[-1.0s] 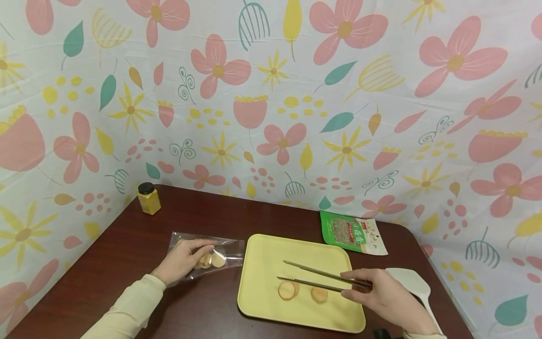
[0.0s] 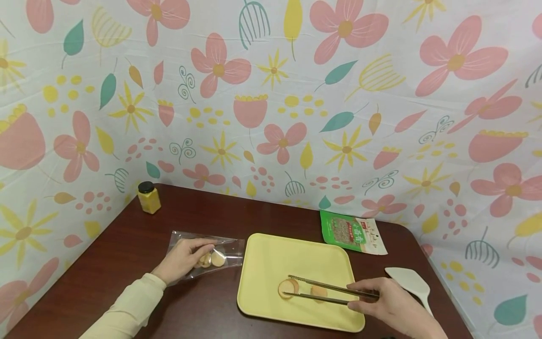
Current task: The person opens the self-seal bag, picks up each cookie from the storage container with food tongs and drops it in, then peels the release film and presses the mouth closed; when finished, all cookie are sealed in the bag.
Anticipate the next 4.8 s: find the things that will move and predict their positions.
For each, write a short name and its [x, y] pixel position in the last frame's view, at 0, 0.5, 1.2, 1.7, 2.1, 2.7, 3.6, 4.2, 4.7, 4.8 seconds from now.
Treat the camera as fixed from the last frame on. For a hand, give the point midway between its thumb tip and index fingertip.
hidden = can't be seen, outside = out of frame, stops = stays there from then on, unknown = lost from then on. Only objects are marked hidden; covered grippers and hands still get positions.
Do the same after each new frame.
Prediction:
round golden cookie: [286, 289] [286, 289] [290, 292] [295, 296] [295, 297] [295, 297] [299, 299] [303, 299] stops

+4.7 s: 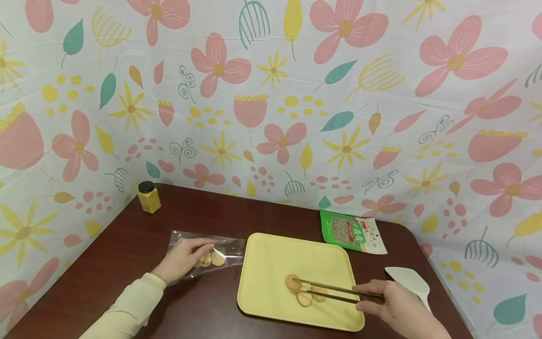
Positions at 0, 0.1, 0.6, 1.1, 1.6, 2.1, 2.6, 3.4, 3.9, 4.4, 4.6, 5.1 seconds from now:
metal food tongs: [342, 294] [342, 294] [340, 289] [341, 287] [341, 288] [339, 287] [341, 285] [337, 283] [336, 283] [335, 281] [335, 281] [329, 273]
round golden cookie: [293, 282] [293, 282] [293, 277] [292, 277] [292, 277] [292, 277] [292, 277] [292, 277] [292, 274] [291, 274] [292, 274] [286, 265]
right hand: [361, 300] [360, 299] [361, 296] [362, 296] [361, 294] [363, 296] [365, 292] [356, 288] [356, 291] [355, 287] [355, 286] [349, 280]

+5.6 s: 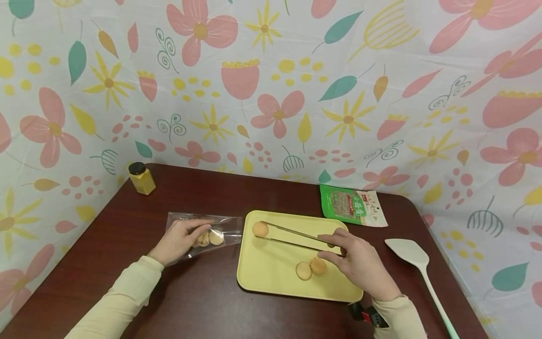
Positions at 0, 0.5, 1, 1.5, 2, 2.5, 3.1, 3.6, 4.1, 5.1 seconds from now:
metal food tongs: [302, 239] [286, 241] [276, 242] [268, 246] [264, 248] [261, 249] [262, 251] [271, 249] [271, 249] [329, 245]
round golden cookie: [260, 230] [244, 230] [235, 230] [227, 233] [222, 236] [219, 238] [220, 242] [225, 243] stops
right hand: [326, 248] [309, 249] [300, 251] [292, 253] [288, 255] [286, 256] [285, 258] [296, 254] [297, 254] [352, 246]

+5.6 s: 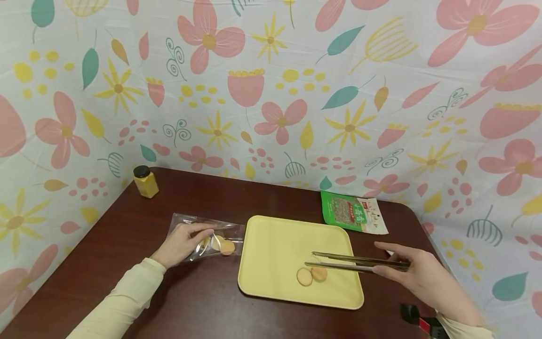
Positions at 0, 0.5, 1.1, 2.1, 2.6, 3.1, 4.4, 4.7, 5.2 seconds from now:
metal food tongs: [359, 264] [371, 269] [372, 272] [372, 274] [369, 271] [369, 263] [298, 241] [284, 244] [272, 247]
round golden cookie: [318, 272] [318, 272] [319, 273] [319, 273] [318, 270] [316, 260] [254, 236] [242, 241] [231, 247]
right hand: [380, 256] [393, 261] [394, 264] [393, 264] [390, 263] [389, 258] [322, 243] [308, 245] [293, 248]

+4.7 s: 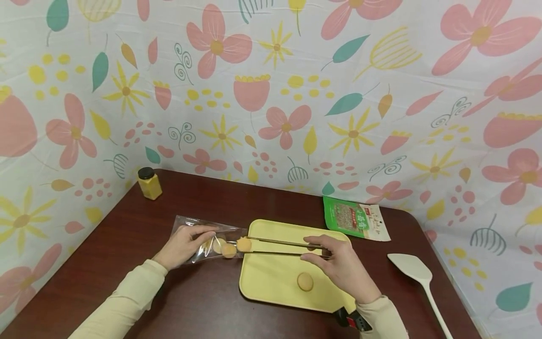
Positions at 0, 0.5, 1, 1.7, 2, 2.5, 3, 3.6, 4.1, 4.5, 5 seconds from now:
metal food tongs: [286, 249] [274, 251] [266, 249] [255, 246] [250, 245] [246, 242] [246, 243] [256, 244] [266, 244] [297, 247] [336, 259]
round golden cookie: [244, 245] [233, 250] [226, 249] [217, 245] [212, 245] [207, 245] [207, 247] stops
right hand: [310, 250] [295, 253] [287, 250] [277, 247] [273, 245] [267, 242] [270, 242] [281, 241] [294, 242] [323, 246] [360, 259]

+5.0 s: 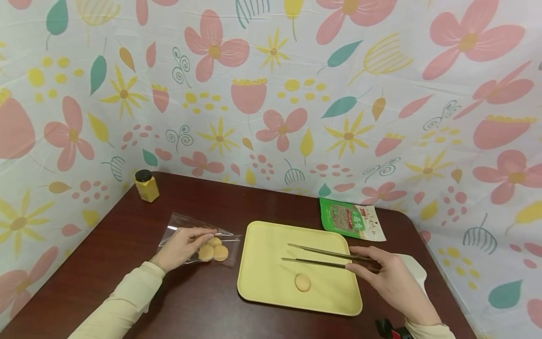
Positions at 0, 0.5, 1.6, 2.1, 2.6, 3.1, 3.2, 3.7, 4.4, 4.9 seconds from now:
metal food tongs: [333, 259] [339, 267] [352, 281] [355, 290] [353, 294] [351, 293] [349, 293] [350, 292] [339, 280] [313, 261]
round golden cookie: [302, 282] [302, 282] [302, 282] [302, 282] [302, 282] [302, 282] [302, 282] [304, 281] [295, 271] [271, 251]
right hand: [355, 258] [361, 267] [375, 293] [379, 300] [380, 304] [376, 302] [375, 302] [376, 301] [362, 285] [337, 268]

